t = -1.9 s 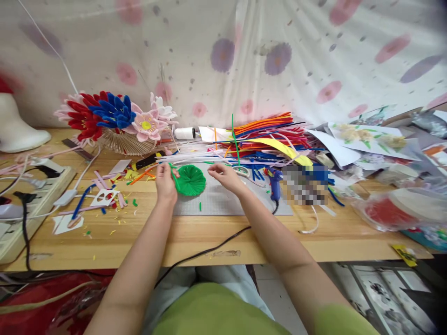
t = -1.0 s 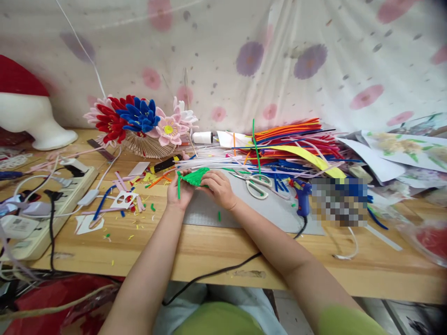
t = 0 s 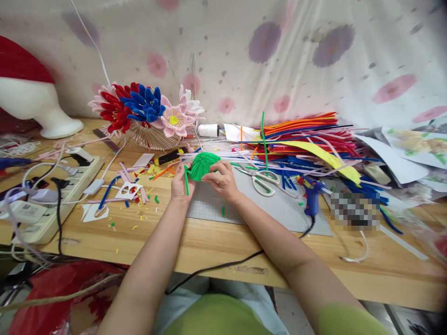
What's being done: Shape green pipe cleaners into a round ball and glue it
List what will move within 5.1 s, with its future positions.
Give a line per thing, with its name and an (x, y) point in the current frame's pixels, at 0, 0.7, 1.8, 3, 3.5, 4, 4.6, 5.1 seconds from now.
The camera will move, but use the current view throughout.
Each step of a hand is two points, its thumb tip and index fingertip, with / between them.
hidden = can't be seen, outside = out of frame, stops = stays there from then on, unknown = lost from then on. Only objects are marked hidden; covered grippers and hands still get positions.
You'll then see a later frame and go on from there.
round green pipe-cleaner disc: (203, 166) (203, 170) (208, 183) (214, 185) stops
green pipe-cleaner stem: (186, 181) (184, 182) (191, 178) (227, 185) (225, 192) (221, 183) stops
left hand: (184, 163)/(186, 168) (186, 163)/(184, 169) (188, 162)/(186, 167) (224, 175)/(218, 182) (231, 178)/(226, 183) (226, 178)/(227, 181) (228, 184)/(230, 179) (226, 181)/(225, 183)
right hand: (203, 179)/(202, 179) (216, 170)/(218, 155) (213, 179)/(205, 174) (226, 178)/(226, 174) (225, 176)/(228, 169) (226, 174)/(232, 170) (229, 173)/(235, 169) (228, 176)/(230, 171)

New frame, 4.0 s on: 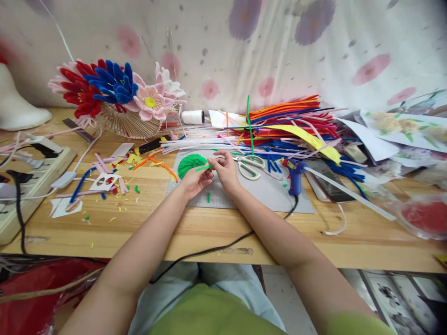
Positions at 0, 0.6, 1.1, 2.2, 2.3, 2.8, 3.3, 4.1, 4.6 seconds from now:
green pipe-cleaner stem: (204, 168) (203, 170) (202, 167) (193, 162) (192, 162) (189, 159) (185, 159) (189, 162) (195, 163)
blue hot glue gun: (295, 176) (295, 176) (295, 176) (295, 176) (295, 176) (295, 176) (296, 176) (246, 164) (239, 168)
left hand: (209, 164)/(210, 166) (211, 169)/(212, 164) (209, 166)/(208, 168) (207, 161)/(203, 166) (206, 161)/(202, 166) (202, 162)/(199, 166) (200, 160)/(197, 165) (206, 163)/(200, 168) (206, 163)/(200, 168)
right hand: (208, 158)/(215, 155) (211, 157)/(218, 154) (209, 160)/(212, 155) (206, 167)/(211, 156) (205, 169)/(210, 158) (243, 187)/(239, 182) (282, 177)/(289, 178) (237, 167)/(238, 172) (229, 172)/(233, 177)

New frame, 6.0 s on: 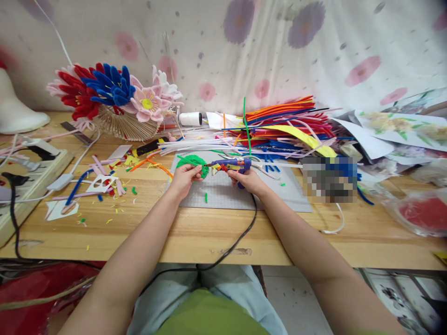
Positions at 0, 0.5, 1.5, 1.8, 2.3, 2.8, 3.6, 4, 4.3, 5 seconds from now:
green pipe-cleaner stem: (193, 163) (189, 163) (189, 165) (193, 167) (194, 168) (195, 167) (197, 168) (198, 166) (200, 164) (204, 161)
blue hot glue gun: (237, 167) (292, 160) (298, 174) (296, 178) stops
left hand: (205, 165)/(199, 170) (204, 163)/(198, 167) (201, 163)/(198, 167) (204, 165)/(201, 168) (205, 166)/(203, 168) (208, 168)/(205, 171) (211, 171)/(206, 175) (211, 170)/(206, 175) (211, 174)/(208, 176) (213, 176)/(208, 179)
right hand: (226, 171)/(233, 177) (277, 159)/(277, 165) (284, 188)/(299, 188) (223, 171)/(225, 167) (209, 168)/(207, 160) (207, 166)/(210, 161) (207, 168)/(209, 162) (207, 168)/(209, 161) (207, 171)/(203, 160) (209, 170)/(206, 160)

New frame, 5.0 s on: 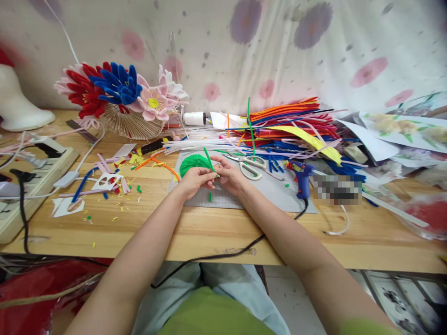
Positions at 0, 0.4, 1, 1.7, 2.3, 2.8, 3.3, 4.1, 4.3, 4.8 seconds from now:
green pipe-cleaner stem: (209, 160) (203, 159) (202, 159) (204, 161) (203, 161) (206, 165) (211, 168) (222, 164) stops
left hand: (219, 175)/(213, 178) (215, 170)/(210, 175) (215, 170)/(211, 174) (215, 174)/(209, 178) (216, 169)/(212, 171) (214, 169)/(213, 166) (218, 172)/(215, 169) (218, 171)/(214, 170) (219, 172)/(215, 171) (214, 175)/(213, 176)
right hand: (214, 169)/(211, 159) (222, 161)/(226, 159) (212, 167)/(208, 166) (213, 171)/(212, 172) (215, 164)/(214, 166) (218, 164)/(215, 163) (219, 166)/(218, 162) (215, 166)/(217, 169) stops

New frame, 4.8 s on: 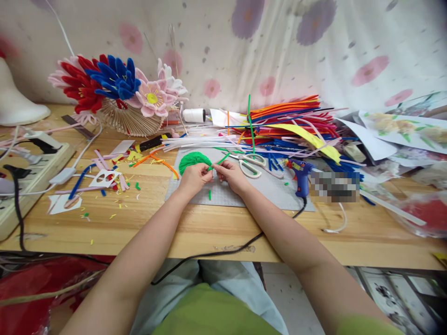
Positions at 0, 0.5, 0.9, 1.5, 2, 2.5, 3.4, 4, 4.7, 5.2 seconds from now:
green pipe-cleaner stem: (219, 162) (217, 161) (204, 153) (184, 150) (197, 148) (210, 165) (210, 170) (214, 170) (193, 159) (193, 160)
short green pipe-cleaner offcut: (210, 195) (210, 195) (210, 195) (210, 196) (181, 213) stops
left hand: (213, 172)/(213, 173) (211, 170)/(208, 173) (202, 162)/(198, 164) (190, 154)/(188, 159) (192, 158)/(190, 152) (211, 168)/(208, 161) (211, 168)/(206, 170) (208, 165)/(204, 164) (195, 159)/(191, 158) (195, 159)/(189, 157)
right hand: (213, 165)/(215, 169) (217, 161)/(217, 163) (215, 167)/(217, 163) (209, 195)/(208, 190) (202, 184)/(197, 178) (217, 162)/(219, 164) (212, 170)/(210, 172) (235, 180)/(230, 179) (347, 184)/(350, 184) (346, 185)/(350, 184)

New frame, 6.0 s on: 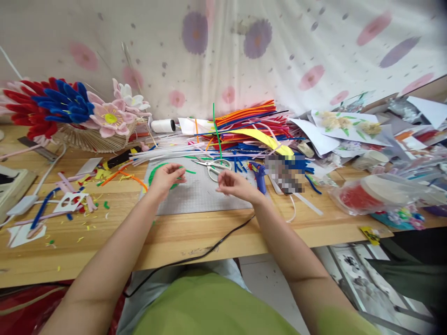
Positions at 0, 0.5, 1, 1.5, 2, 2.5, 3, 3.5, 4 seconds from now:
green pipe-cleaner stem: (186, 171) (194, 167) (196, 165) (197, 162) (193, 165) (191, 165) (190, 169) stops
left hand: (188, 170)/(182, 168) (190, 164)/(193, 167) (194, 165)/(196, 164) (195, 164)/(197, 167) (193, 165)/(195, 163) (193, 164)/(193, 161) (189, 160)/(190, 155) stops
right hand: (217, 189)/(220, 183) (198, 171)/(197, 173) (198, 169)/(196, 167) (201, 162)/(198, 162) (196, 167)/(195, 163) (193, 167)/(192, 165) (190, 156)/(190, 159) stops

